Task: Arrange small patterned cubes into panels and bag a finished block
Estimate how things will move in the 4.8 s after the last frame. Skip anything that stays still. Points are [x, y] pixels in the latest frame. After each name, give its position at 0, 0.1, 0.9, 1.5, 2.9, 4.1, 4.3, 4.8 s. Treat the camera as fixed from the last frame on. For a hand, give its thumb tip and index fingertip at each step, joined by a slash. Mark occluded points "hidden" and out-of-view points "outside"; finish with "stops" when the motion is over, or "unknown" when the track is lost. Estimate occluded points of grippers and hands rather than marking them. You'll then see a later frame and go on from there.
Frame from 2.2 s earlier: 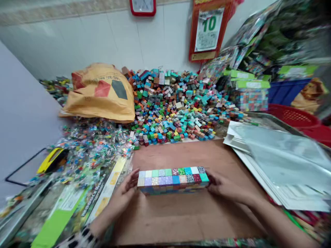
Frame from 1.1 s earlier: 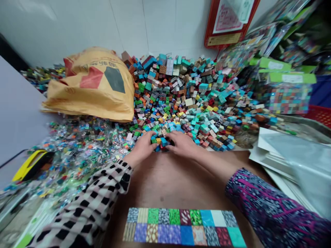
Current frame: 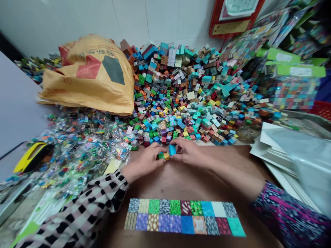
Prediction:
orange patterned cube: [167, 156] [171, 179] [171, 179] [171, 179] [171, 179] [171, 179] [171, 179] [175, 167]
left hand: [164, 159]/[168, 154] [164, 163]/[169, 155] [163, 165]/[166, 151] [167, 165]/[170, 153] [167, 164]/[171, 156] [164, 161]/[165, 151] [162, 159]/[164, 150] [162, 164]/[163, 155]
right hand: [172, 157]/[169, 148] [167, 156]/[168, 148] [173, 168]/[170, 164] [173, 163]/[163, 156] [177, 164]/[170, 155] [172, 140]/[175, 136] [171, 157]/[170, 148] [174, 163]/[173, 154]

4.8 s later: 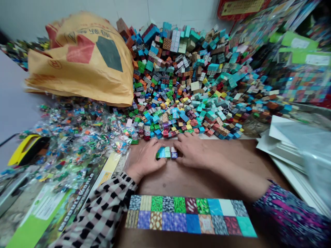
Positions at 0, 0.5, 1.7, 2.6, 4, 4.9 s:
longer panel of green, blue and orange cubes: [166, 152] [167, 154] [167, 155] [170, 156] [171, 156] [174, 155]
orange patterned cube: [177, 161] [181, 151] hidden [177, 157] [180, 158] [181, 158]
left hand: [163, 158]/[165, 149] [169, 161]/[170, 150] [170, 160]/[168, 151] [169, 161]/[171, 150] [171, 161]/[170, 151] [168, 162]/[171, 151]
right hand: [177, 157]/[175, 148] [181, 158]/[177, 151] [173, 136]/[174, 137] [175, 162]/[170, 153] [197, 127]/[200, 125] [183, 163]/[186, 154]

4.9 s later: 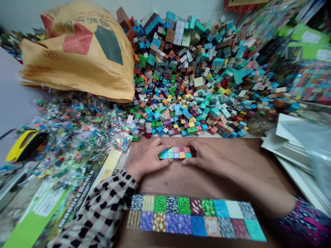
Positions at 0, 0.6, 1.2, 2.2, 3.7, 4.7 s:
longer panel of green, blue and orange cubes: [175, 153] [175, 155] [179, 176] [170, 216] [167, 216] [167, 216]
orange patterned cube: [183, 156] [182, 158] [201, 186] [190, 229] stops
left hand: [170, 160]/[173, 148] [166, 160]/[171, 146] [152, 192]/[170, 162] [134, 235]/[139, 184] [144, 152]/[144, 139] [149, 131]/[148, 124]
right hand: [185, 161]/[188, 152] [184, 162]/[183, 154] [198, 186]/[194, 164] [187, 230]/[191, 203] [220, 144]/[214, 132] [195, 129]/[191, 128]

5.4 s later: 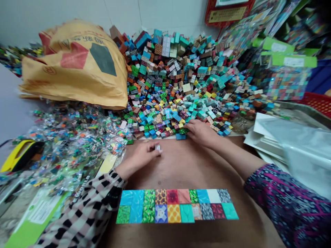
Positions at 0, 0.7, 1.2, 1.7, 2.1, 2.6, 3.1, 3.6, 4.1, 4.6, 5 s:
shorter panel of white, green and blue cubes: [158, 148] [165, 152] [164, 151] [163, 150] [166, 152] [164, 151] [167, 153] stops
left hand: [161, 151]/[162, 145] [167, 157]/[168, 148] [168, 156]/[166, 150] [168, 155]/[167, 147] [167, 156]/[167, 150] [166, 156]/[167, 147] [167, 159]/[170, 148] [168, 160]/[169, 151] [168, 160]/[169, 152] [168, 160]/[169, 151] [167, 160]/[172, 150]
right hand: [189, 131]/[185, 131] [172, 156]/[166, 151] [190, 142]/[182, 134] [174, 152]/[168, 145] [179, 136]/[179, 131] [174, 139]/[175, 133] [171, 158]/[163, 142] [192, 134]/[191, 131] [186, 145]/[182, 143] [187, 160]/[179, 145] [175, 159]/[167, 144]

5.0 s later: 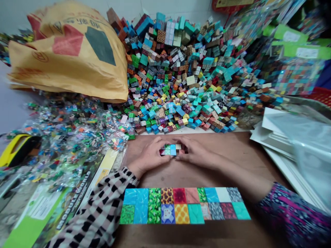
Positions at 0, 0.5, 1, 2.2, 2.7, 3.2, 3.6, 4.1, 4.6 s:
shorter panel of white, green and blue cubes: [171, 149] [172, 150] [171, 150] [196, 153] [178, 152] [175, 151] [174, 152] [177, 151] [231, 146]
left hand: [170, 156]/[175, 146] [172, 156]/[176, 145] [166, 155]/[172, 143] [167, 146]/[169, 142] [171, 155]/[173, 145] [166, 154]/[173, 144] [166, 151]/[170, 144] [169, 150]/[169, 140] [166, 145]/[168, 141]
right hand: [178, 155]/[170, 139] [180, 158]/[169, 138] [174, 158]/[167, 140] [194, 161]/[189, 147] [179, 159]/[176, 149] [170, 157]/[172, 146] [171, 157]/[167, 144] [173, 158]/[169, 145] [229, 158]/[219, 136]

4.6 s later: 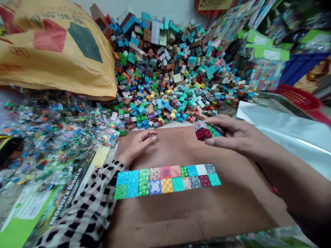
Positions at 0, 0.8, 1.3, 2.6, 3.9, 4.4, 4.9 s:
large block of patterned cubes: [168, 182] [168, 182] [168, 182] [169, 191] [167, 191] [173, 188] [175, 193]
longer panel of green, blue and orange cubes: [150, 182] [150, 182] [150, 182] [152, 176] [156, 176] [165, 175] [169, 177]
shorter panel of white, green and blue cubes: [207, 132] [199, 176] [202, 174] [196, 173] [177, 176] [189, 172] [189, 178]
orange patterned cube: [167, 185] [167, 185] [167, 185] [165, 180] [166, 179] [167, 179] [166, 182]
right hand: [204, 140]/[198, 125] [193, 191]/[189, 168] [215, 207]/[203, 158] [225, 169]/[204, 150] [169, 198]/[170, 173] unknown

